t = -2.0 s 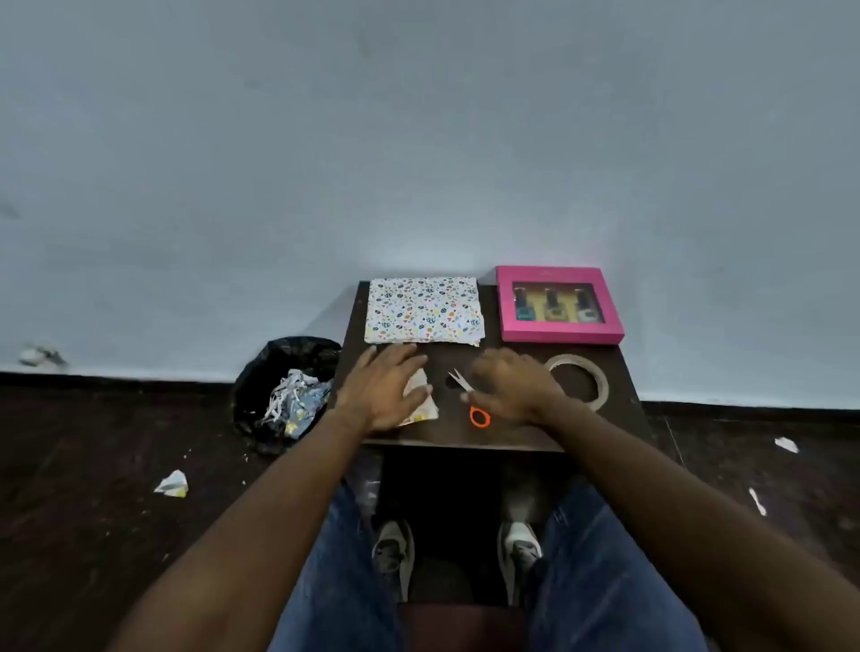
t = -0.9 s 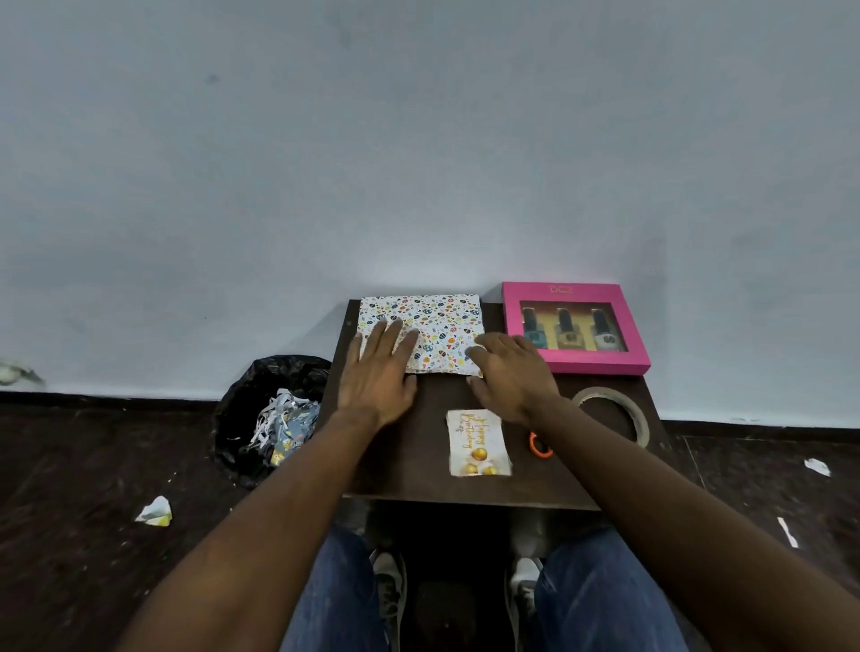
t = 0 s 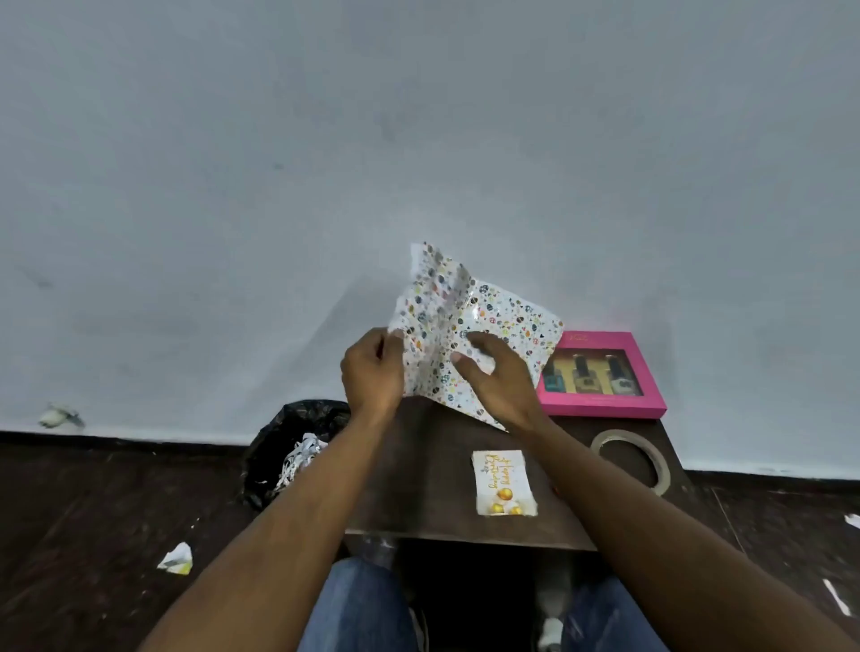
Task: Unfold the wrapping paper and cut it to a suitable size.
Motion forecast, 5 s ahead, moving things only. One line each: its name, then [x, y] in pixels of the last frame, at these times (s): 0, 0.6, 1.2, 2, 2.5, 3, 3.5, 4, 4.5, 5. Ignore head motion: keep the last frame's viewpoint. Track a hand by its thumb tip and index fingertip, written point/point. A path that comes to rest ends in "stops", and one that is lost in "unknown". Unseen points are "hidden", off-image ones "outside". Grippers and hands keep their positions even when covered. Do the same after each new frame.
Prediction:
patterned wrapping paper with white back: [464, 329] [425, 349] [430, 385] [420, 424] [414, 420] [422, 429] [471, 415] [455, 417] [446, 409] [446, 409]
left hand: [395, 333]/[396, 358] [386, 357]/[398, 370] [366, 430]/[359, 429] [319, 472]/[230, 482] [503, 494]/[489, 446] [459, 525]/[495, 496] [404, 498]/[426, 459] [376, 470]/[392, 479] [413, 497]/[407, 478] [412, 499]/[407, 487]
right hand: [455, 353]/[465, 335] [436, 326]/[434, 360] [528, 399]/[512, 387] [547, 456]/[561, 448] [539, 461]/[544, 456] [522, 446]/[523, 449] [532, 497]/[538, 472] [498, 498]/[507, 484] [588, 465]/[573, 474] [555, 491]/[578, 496]

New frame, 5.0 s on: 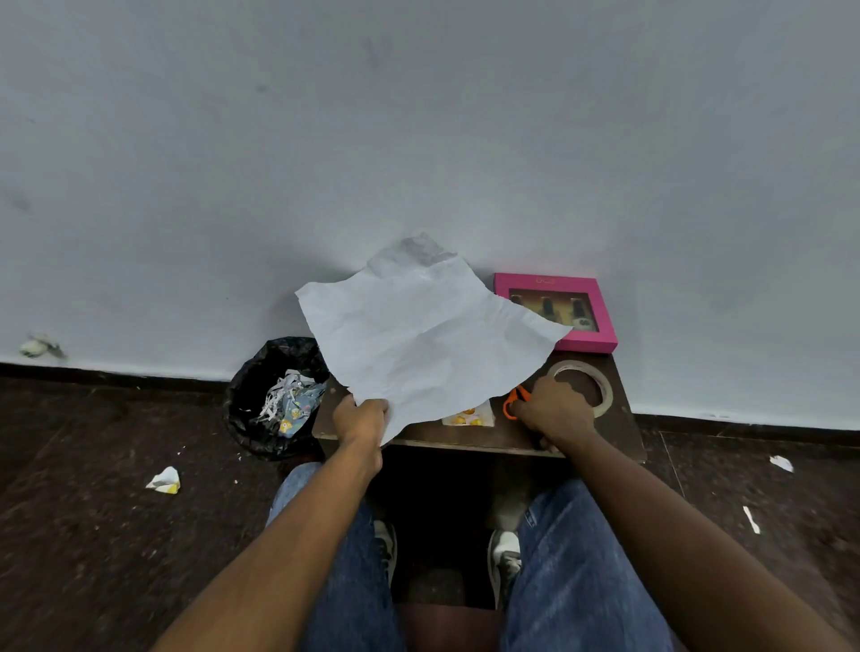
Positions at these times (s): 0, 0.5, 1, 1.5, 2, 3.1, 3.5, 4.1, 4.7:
patterned wrapping paper with white back: [419, 335] [420, 335] [422, 336] [420, 339] [454, 343] [454, 348] stops
orange-handled scissors: [516, 399] [514, 411] [522, 401] [554, 340] [565, 372] [450, 402] [431, 452] [424, 529] [422, 554]
left hand: [385, 411]/[381, 400] [390, 413]/[381, 397] [387, 417]/[379, 393] [385, 419]/[376, 390] [396, 426]/[392, 381] [405, 467]/[411, 477] [405, 475]/[412, 471] [413, 473]/[413, 477] [407, 487]/[411, 471]
right hand: [511, 407]/[531, 411] [511, 423]/[533, 416] [517, 401]/[528, 410] [531, 350]/[539, 355] [551, 386]/[554, 394] [446, 415]/[452, 429] [427, 449]/[434, 483] [420, 515]/[431, 558] [420, 535]/[442, 582]

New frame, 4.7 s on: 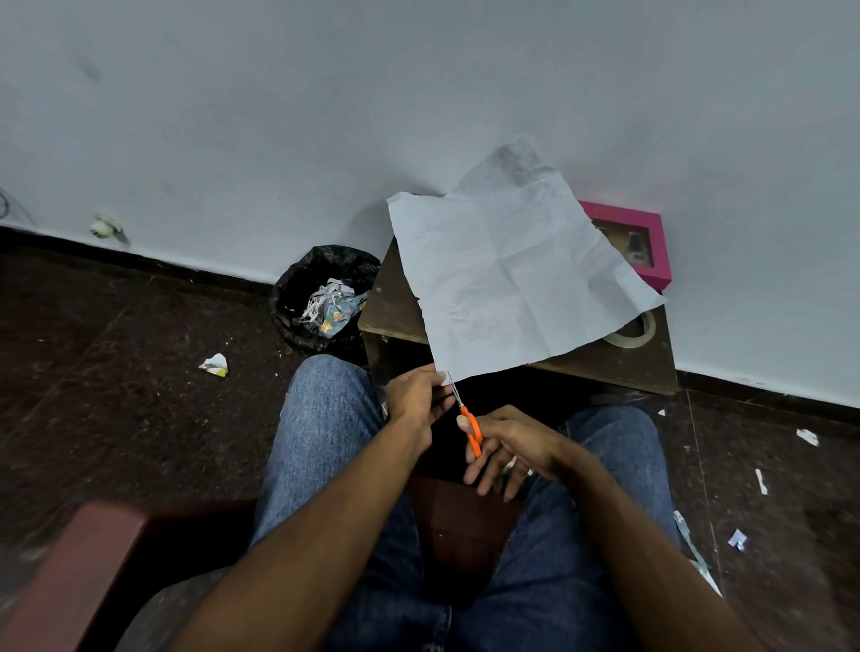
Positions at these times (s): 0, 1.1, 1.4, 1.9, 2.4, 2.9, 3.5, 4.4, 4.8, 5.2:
orange-handled scissors: [465, 413] [461, 407] [462, 405] [462, 405] [463, 402] [462, 401] [465, 399] [465, 395] stops
right hand: [454, 416]/[467, 459] [450, 412]/[465, 452] [452, 409]/[464, 449] [452, 414]/[470, 448] [452, 411]/[472, 442] [450, 409]/[471, 442] [456, 399]/[468, 442] [454, 402]/[472, 436] [453, 397]/[470, 433] [453, 395]/[469, 429]

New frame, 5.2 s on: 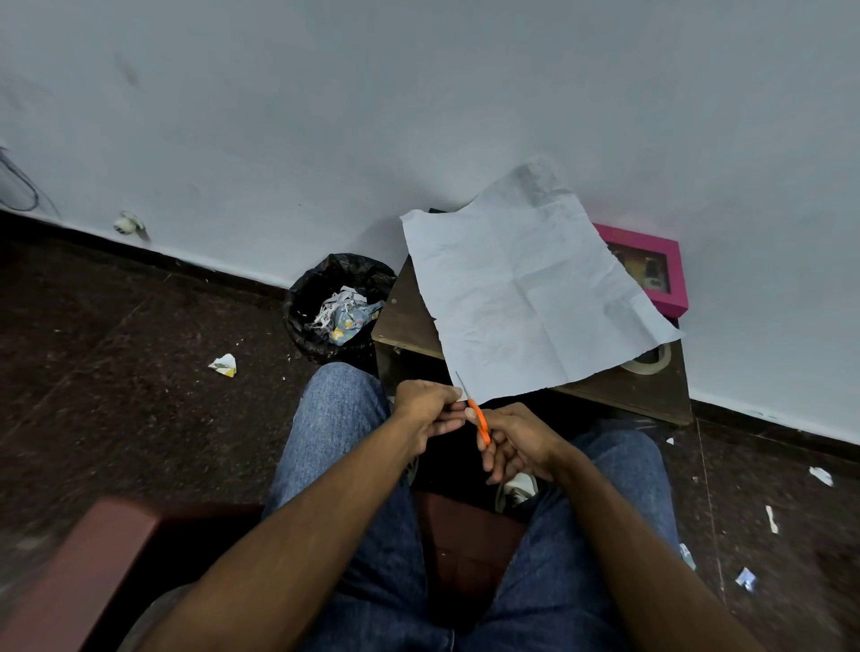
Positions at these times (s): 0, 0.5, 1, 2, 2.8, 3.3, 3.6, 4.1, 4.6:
orange-handled scissors: [474, 407] [475, 404] [477, 400] [475, 397] [478, 394] [477, 391] [476, 392] [476, 388] [478, 385]
left hand: [459, 394]/[460, 394] [462, 393]/[463, 394] [464, 392]/[464, 393] [459, 377]/[457, 381] [460, 375]/[461, 380] [457, 373]/[461, 378] [456, 374]/[459, 379] [461, 377]/[464, 382] [463, 380]/[464, 383]
right hand: [463, 411]/[477, 447] [465, 411]/[481, 445] [466, 404]/[481, 440] [465, 402]/[480, 440] [466, 401]/[486, 436] [470, 397]/[485, 433] [465, 400]/[484, 434] [469, 395]/[484, 430] [473, 388]/[486, 426]

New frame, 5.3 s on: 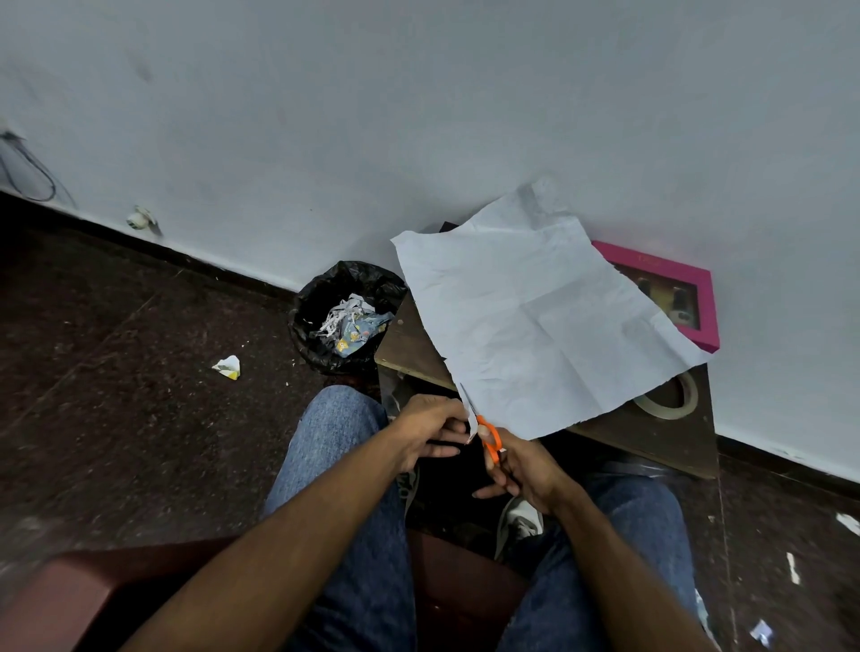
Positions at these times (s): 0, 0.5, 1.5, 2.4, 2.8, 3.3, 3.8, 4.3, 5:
left hand: [466, 416]/[468, 419] [466, 417]/[468, 420] [458, 401]/[460, 407] [450, 402]/[457, 400] [449, 405]/[457, 400] [445, 407]/[454, 402] [442, 405]/[454, 400] [453, 393]/[455, 400] [451, 392]/[457, 400]
right hand: [474, 428]/[488, 468] [477, 427]/[479, 460] [471, 435]/[473, 492] [467, 429]/[485, 480] [469, 421]/[478, 472] [456, 419]/[474, 467] [455, 414]/[470, 462] [457, 414]/[469, 462] [459, 421]/[478, 457]

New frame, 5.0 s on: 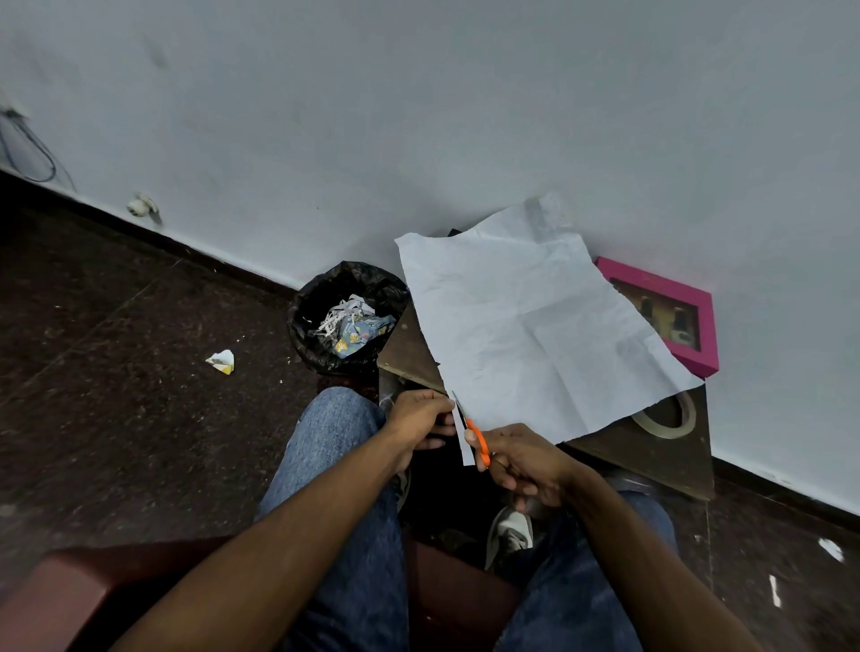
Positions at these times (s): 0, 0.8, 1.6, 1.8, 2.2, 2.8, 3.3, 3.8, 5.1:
left hand: [453, 400]/[458, 408] [452, 399]/[458, 407] [452, 400]/[458, 407] [451, 398]/[455, 406] [427, 366]/[431, 374] [449, 355]/[446, 318] stops

